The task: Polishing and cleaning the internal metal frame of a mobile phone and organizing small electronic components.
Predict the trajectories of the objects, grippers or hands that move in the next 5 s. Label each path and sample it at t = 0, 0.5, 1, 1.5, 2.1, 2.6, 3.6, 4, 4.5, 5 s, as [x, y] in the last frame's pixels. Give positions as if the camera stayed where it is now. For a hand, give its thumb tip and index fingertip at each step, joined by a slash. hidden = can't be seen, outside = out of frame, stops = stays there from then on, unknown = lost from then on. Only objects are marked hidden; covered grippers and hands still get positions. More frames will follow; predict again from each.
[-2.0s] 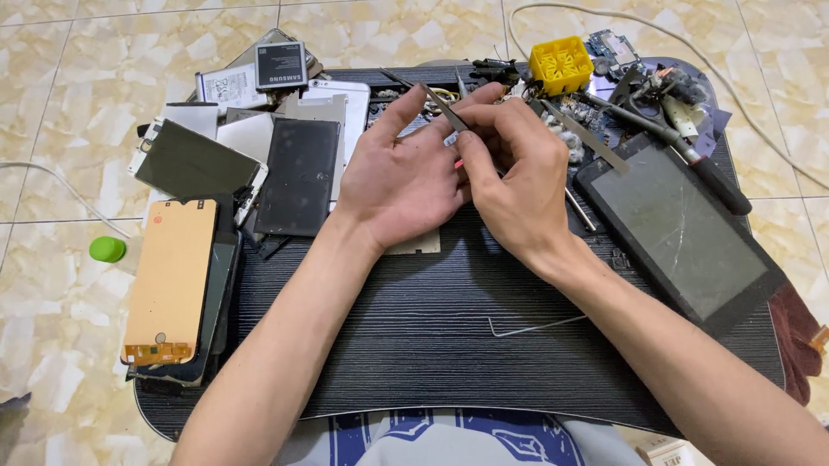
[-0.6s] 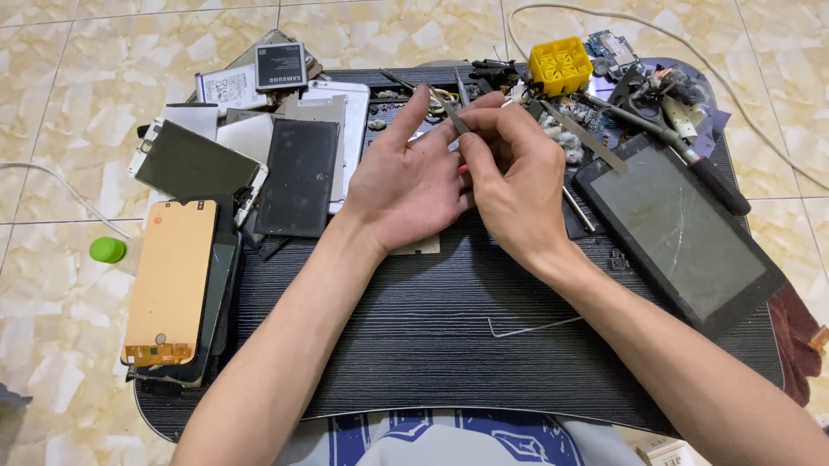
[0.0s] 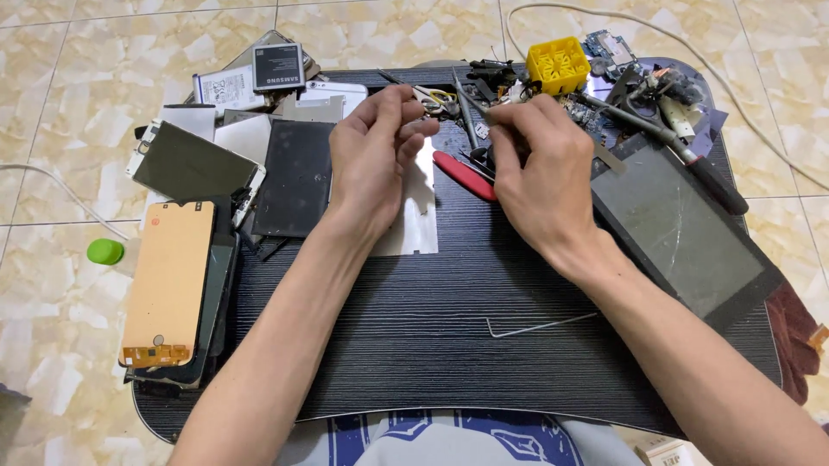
pointed metal tweezers: [490, 115] [573, 94] [567, 94] [566, 93] [569, 98] [561, 96] [578, 89] [565, 101] [584, 98] [573, 103]
left hand: [394, 93]/[412, 91] [511, 111]/[508, 65] [540, 93]/[529, 37] [541, 89]/[523, 30] [541, 87]/[520, 42] [543, 85]/[533, 57] [537, 89]/[521, 54] [537, 91]/[521, 54] [537, 95]/[522, 57] [539, 97]/[522, 61]
right hand: [497, 130]/[491, 118] [578, 109]/[576, 91] [573, 111]/[572, 90] [575, 105]/[576, 86] [577, 117]/[581, 124] [570, 113]/[569, 79] [583, 111]/[581, 83] [572, 114]/[574, 93] [603, 112]/[595, 100] [578, 117]/[580, 98]

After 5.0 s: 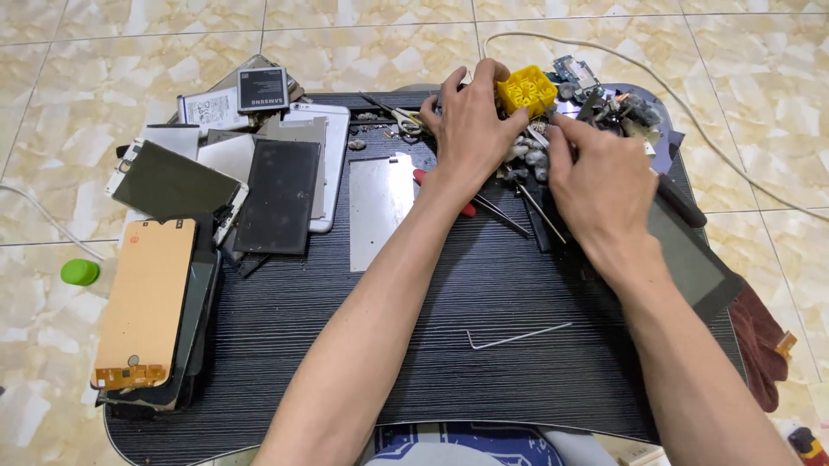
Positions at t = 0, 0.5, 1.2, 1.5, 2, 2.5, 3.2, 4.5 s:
left hand: [521, 113]/[504, 79] [523, 120]/[504, 85] [522, 120]/[503, 86] [527, 121]/[505, 87] [524, 121]/[539, 99] [523, 117]/[537, 99] [519, 116]/[525, 91] [520, 118]/[524, 92]
right hand: [556, 134]/[558, 116] [561, 120]/[563, 104] [566, 135]/[569, 142] [577, 124]/[564, 129] [559, 143]/[554, 126] [572, 148]/[561, 129] [553, 141]/[555, 119] [563, 139]/[566, 119]

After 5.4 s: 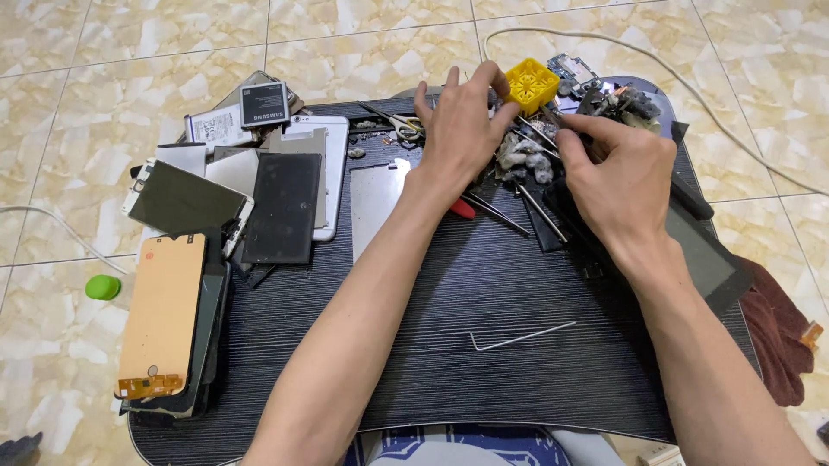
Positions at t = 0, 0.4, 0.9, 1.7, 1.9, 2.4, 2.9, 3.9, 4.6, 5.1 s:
pointed metal tweezers: [556, 120] [554, 122] [553, 121] [525, 124] [448, 202] [446, 214] [447, 210] [448, 234] [447, 230] [448, 225]
left hand: [513, 112]/[504, 93] [500, 100]/[507, 90] [486, 105]/[477, 106] [425, 101]/[424, 88] [404, 114]/[404, 118] [348, 107]/[345, 112] [360, 129]/[350, 127] [403, 165]/[399, 160] stops
right hand: [568, 134]/[570, 115] [563, 135]/[563, 116] [563, 132]/[565, 114] [521, 143]/[529, 91] [457, 212]/[453, 200] [455, 209]/[456, 206] [453, 195]/[450, 189] [463, 231]/[451, 228] [467, 227]/[455, 223] [470, 221]/[457, 220]

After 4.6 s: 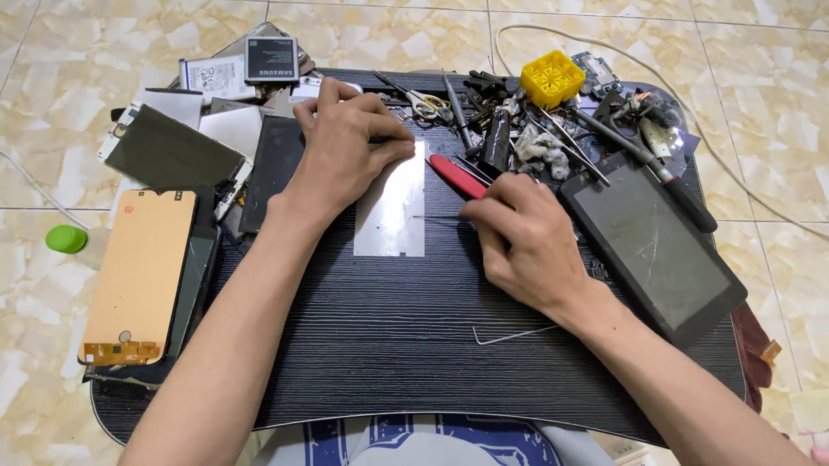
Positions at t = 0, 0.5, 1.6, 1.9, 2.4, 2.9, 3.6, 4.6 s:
pointed metal tweezers: [456, 219] [458, 214] [458, 231] [448, 235] [474, 218] [482, 207] [505, 189] [438, 205]
left hand: [414, 150]/[410, 143] [416, 150]/[410, 142] [415, 150]/[412, 144] [413, 150]/[410, 145] [399, 140]/[398, 132] [407, 150]/[395, 150] [410, 151]/[403, 141] [410, 165]/[392, 144]
right hand: [477, 218]/[465, 212] [480, 212]/[468, 209] [484, 230]/[462, 229] [480, 239]/[459, 234] [493, 219]/[484, 213] [495, 209]/[488, 203] [516, 180]/[525, 179] [467, 196]/[447, 177]

